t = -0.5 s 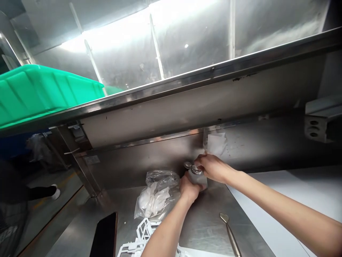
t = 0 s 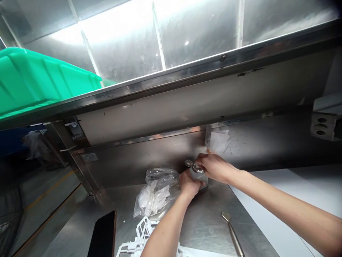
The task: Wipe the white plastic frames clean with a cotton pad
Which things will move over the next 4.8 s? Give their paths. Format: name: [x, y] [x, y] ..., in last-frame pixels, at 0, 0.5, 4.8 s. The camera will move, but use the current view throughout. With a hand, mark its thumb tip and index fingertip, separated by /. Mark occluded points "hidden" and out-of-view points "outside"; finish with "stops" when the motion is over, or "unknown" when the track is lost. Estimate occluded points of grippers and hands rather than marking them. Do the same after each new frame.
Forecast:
right hand: [198, 167]/[200, 168] [213, 165]/[213, 163] unknown

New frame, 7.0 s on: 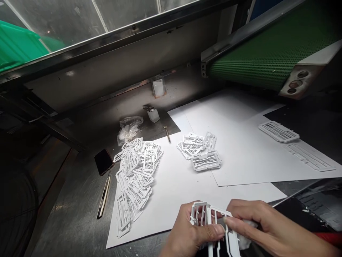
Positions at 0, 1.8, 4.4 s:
white cotton pad: [245, 234] hidden [245, 203]
left hand: [227, 227]/[218, 218] [198, 163]/[199, 157] [185, 183]/[187, 179]

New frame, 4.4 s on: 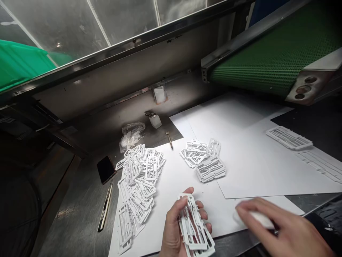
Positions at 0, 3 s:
white cotton pad: [256, 219] [242, 192]
left hand: [189, 195]/[191, 189] [190, 204]/[189, 194]
right hand: [235, 197]/[236, 202] [228, 185]/[229, 189]

